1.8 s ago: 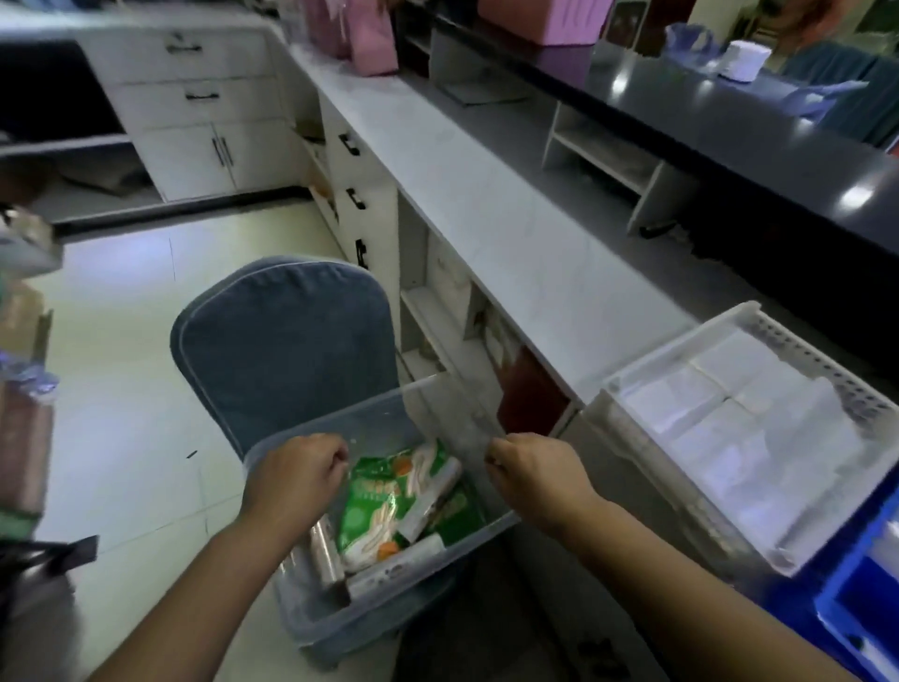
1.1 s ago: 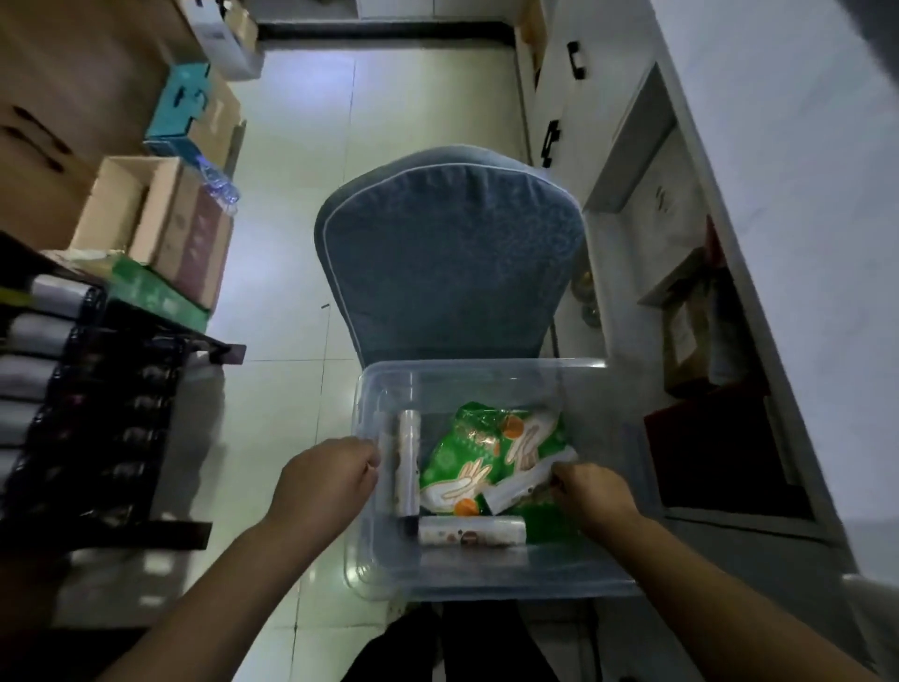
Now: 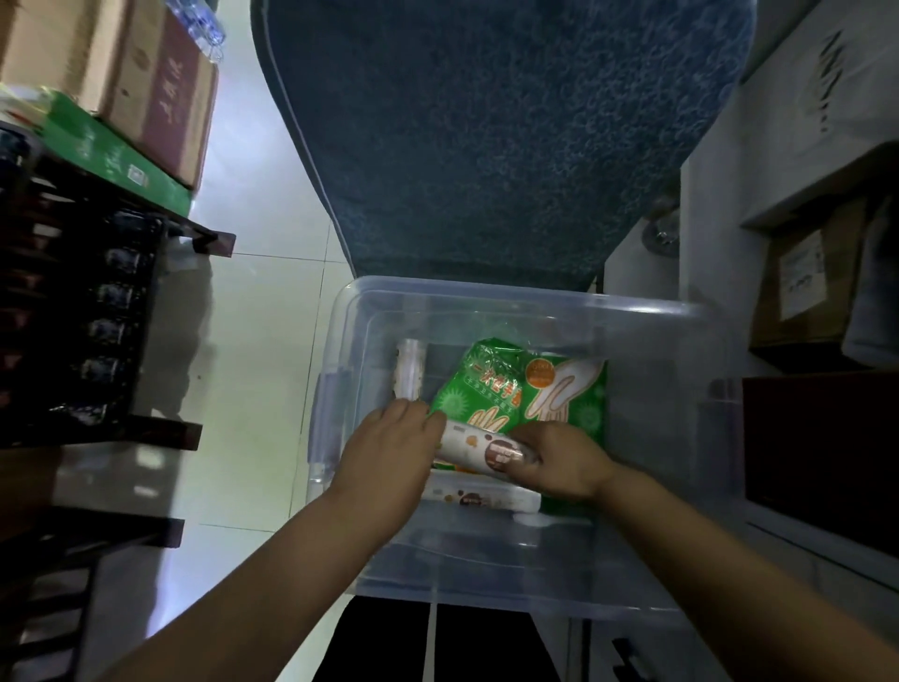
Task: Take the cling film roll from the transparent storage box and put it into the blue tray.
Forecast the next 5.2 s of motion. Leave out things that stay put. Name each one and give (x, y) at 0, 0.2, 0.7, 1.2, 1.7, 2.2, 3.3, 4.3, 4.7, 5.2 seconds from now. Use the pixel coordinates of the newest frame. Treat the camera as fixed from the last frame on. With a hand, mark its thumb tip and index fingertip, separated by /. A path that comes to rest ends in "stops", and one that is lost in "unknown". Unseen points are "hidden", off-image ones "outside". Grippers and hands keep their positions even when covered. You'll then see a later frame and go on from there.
labelled white cling film roll: (475, 447) (450, 461) (394, 408) (365, 423) (438, 552) hidden hidden hidden outside outside
labelled white cling film roll: (478, 495) (478, 495) (463, 492) (498, 507) outside hidden outside hidden hidden hidden
left hand: (408, 492)/(431, 437) (398, 509)/(418, 449) (327, 451)/(327, 399) (294, 496)/(280, 430) outside/(326, 564) unknown
right hand: (495, 460)/(509, 457) (466, 472)/(464, 461) (493, 506)/(495, 471) (516, 530)/(535, 504) outside unknown

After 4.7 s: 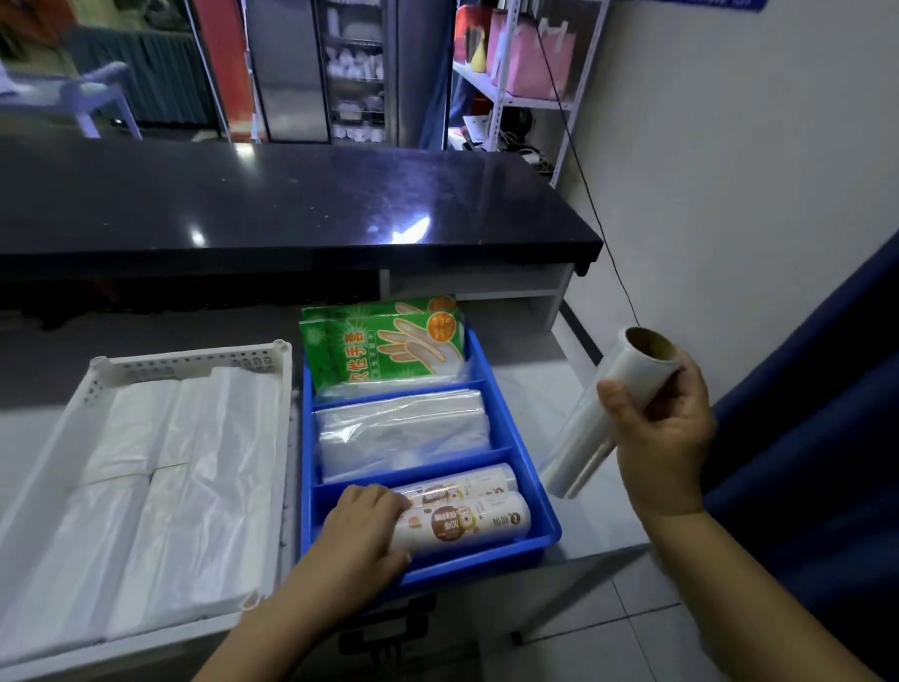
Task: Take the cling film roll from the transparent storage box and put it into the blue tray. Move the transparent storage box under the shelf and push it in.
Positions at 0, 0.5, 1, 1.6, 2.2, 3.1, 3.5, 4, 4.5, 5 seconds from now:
labelled white cling film roll: (452, 525) (455, 531) (433, 549) (433, 549) (433, 549) (433, 549) (433, 549) hidden hidden hidden
unlabelled cling film roll: (607, 413) (571, 430) (450, 495) (429, 516) stops
blue divided tray: (414, 450) (414, 450) (414, 450) (414, 450) (411, 461) (402, 463) (402, 489) stops
left hand: (416, 547)/(417, 497) (425, 546)/(413, 516) (263, 495)/(272, 502) (274, 517)/(264, 491) (291, 515)/(278, 496) (267, 546)/(265, 526) outside outside outside outside
right hand: (608, 389)/(650, 343) (552, 408)/(585, 353) (390, 532)/(356, 467) (462, 438)/(455, 420) (494, 425)/(493, 416) (481, 470)/(479, 450) (421, 676)/(421, 670) outside outside outside

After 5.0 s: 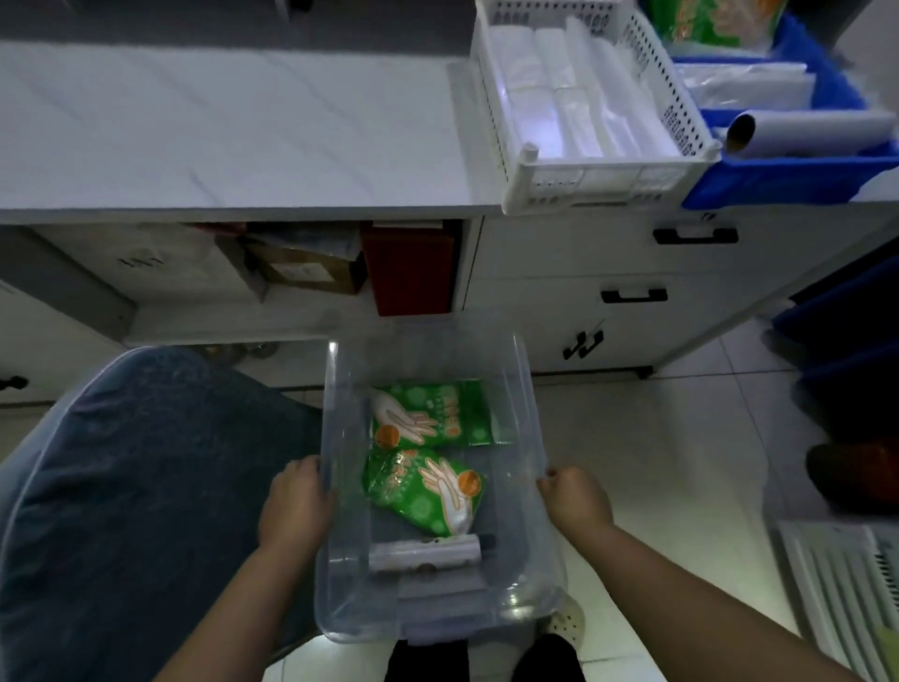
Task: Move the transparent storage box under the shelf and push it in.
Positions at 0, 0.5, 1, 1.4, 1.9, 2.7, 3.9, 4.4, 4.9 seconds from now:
transparent storage box: (433, 478) (476, 488) (775, 568) outside outside outside outside outside outside
left hand: (336, 482)/(326, 475) (375, 465)/(373, 467) (661, 480)/(659, 478) outside outside outside (858, 11)/(856, 12) outside outside
right hand: (541, 479)/(542, 485) (579, 501)/(582, 513) outside/(895, 659) outside outside outside outside outside outside

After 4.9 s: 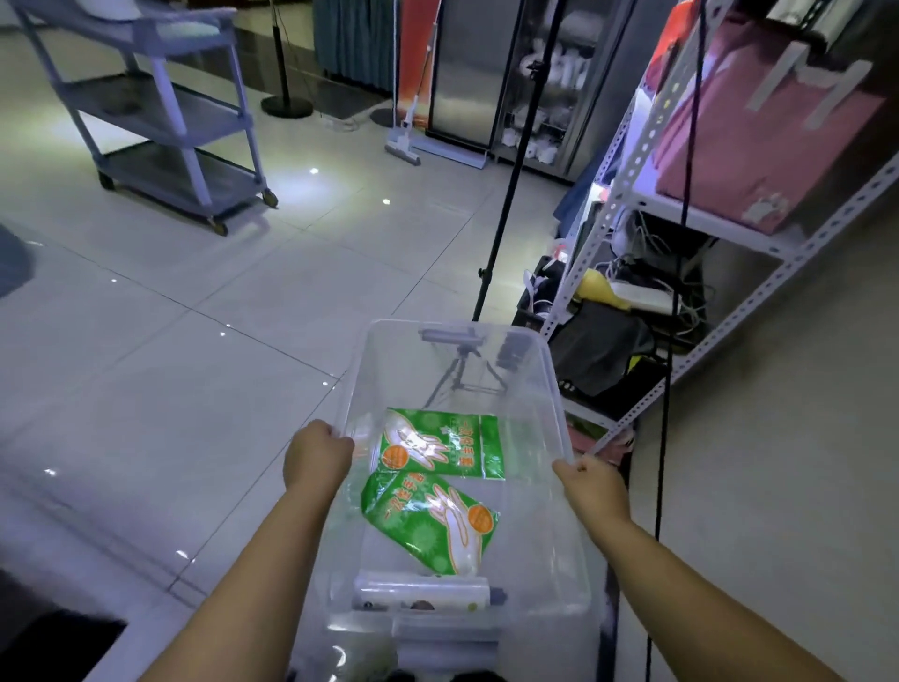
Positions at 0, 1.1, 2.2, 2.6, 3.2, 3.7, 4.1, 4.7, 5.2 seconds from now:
transparent storage box: (452, 485) (304, 252) (379, 140) (418, 131) (480, 171) (491, 229) (491, 247) stops
left hand: (337, 447)/(335, 451) (232, 240)/(220, 242) (340, 119)/(337, 120) (390, 108)/(388, 109) (463, 152)/(458, 151) (466, 218)/(464, 218) (466, 237)/(465, 236) (494, 218)/(496, 219) (509, 211)/(512, 212)
right hand: (558, 466)/(574, 486) (365, 231)/(377, 235) (422, 145)/(425, 148) (452, 139)/(450, 144) (507, 185)/(507, 189) (515, 240)/(517, 245) (515, 260)/(517, 263) (529, 235)/(530, 238) (562, 235)/(557, 245)

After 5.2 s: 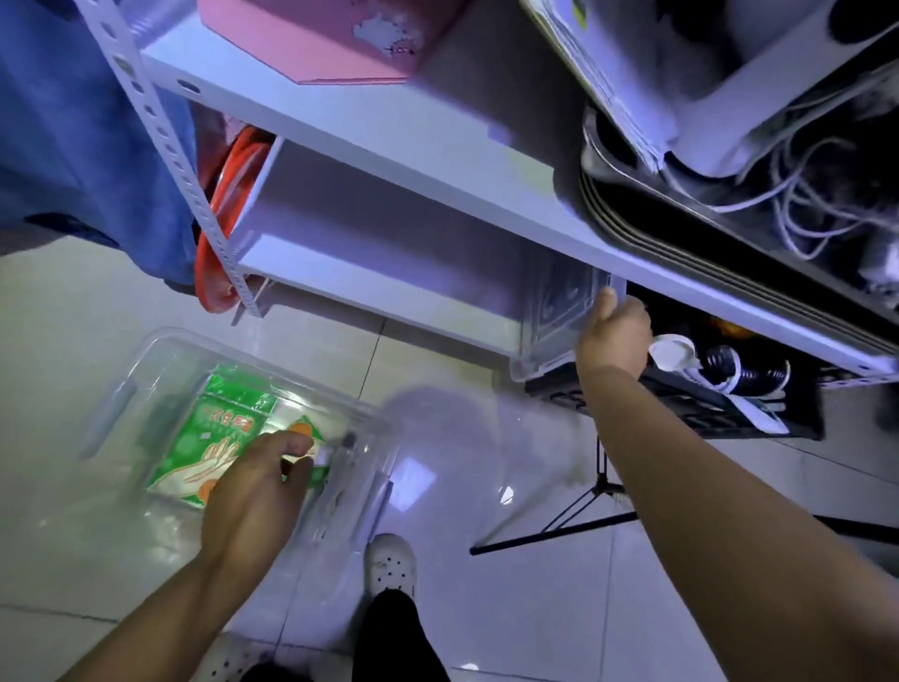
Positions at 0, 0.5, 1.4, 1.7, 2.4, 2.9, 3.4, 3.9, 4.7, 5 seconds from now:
transparent box lid: (562, 309) (527, 307) (203, 478) (212, 474) (240, 444) (250, 438) (255, 437) (266, 445) stops
left hand: (302, 464)/(309, 449) (283, 474)/(297, 459) (186, 604)/(200, 568) (128, 675)/(172, 630) (187, 621)/(227, 555) (202, 593)/(251, 536) (215, 572)/(255, 544) (176, 529)/(183, 483) (102, 440)/(94, 435) (106, 439)/(94, 455)
right hand: (612, 291)/(617, 308) (512, 346)/(533, 361) (325, 634)/(343, 581) (375, 577)/(385, 587) (355, 520)/(391, 517) (364, 501)/(380, 498) (366, 501)/(384, 486) (363, 501)/(381, 478) (336, 484)/(346, 458) (373, 472)/(398, 472)

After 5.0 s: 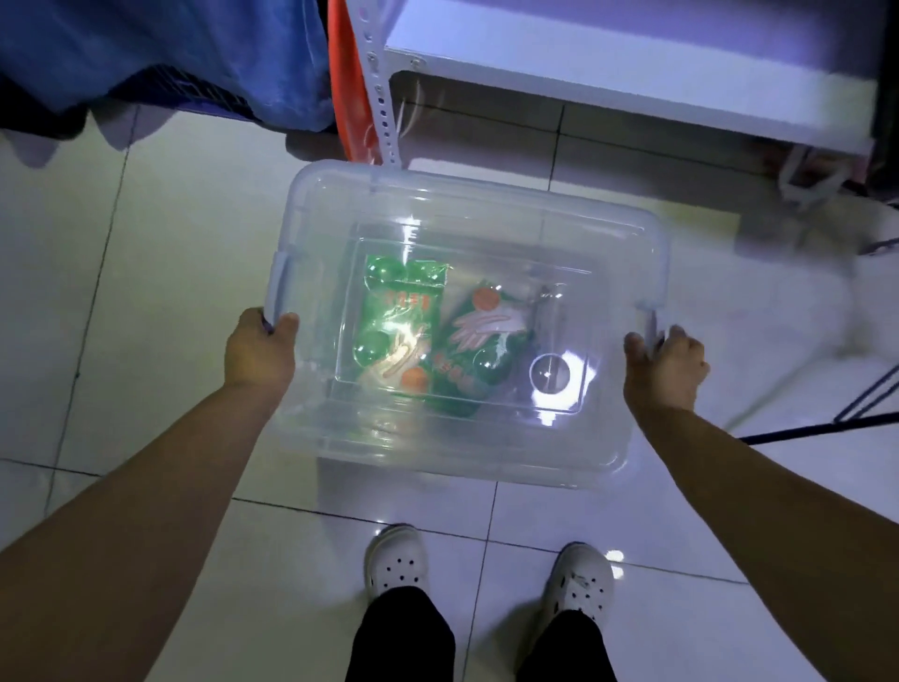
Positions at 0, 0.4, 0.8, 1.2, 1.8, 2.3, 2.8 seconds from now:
transparent storage box: (464, 326) (556, 362) outside outside outside hidden outside
transparent box lid: (466, 321) (520, 349) (892, 178) outside outside outside outside
left hand: (288, 314)/(280, 333) (271, 310)/(255, 339) outside outside outside outside outside
right hand: (628, 339)/(659, 340) (744, 382)/(760, 392) outside outside outside outside (874, 2)/(820, 4)

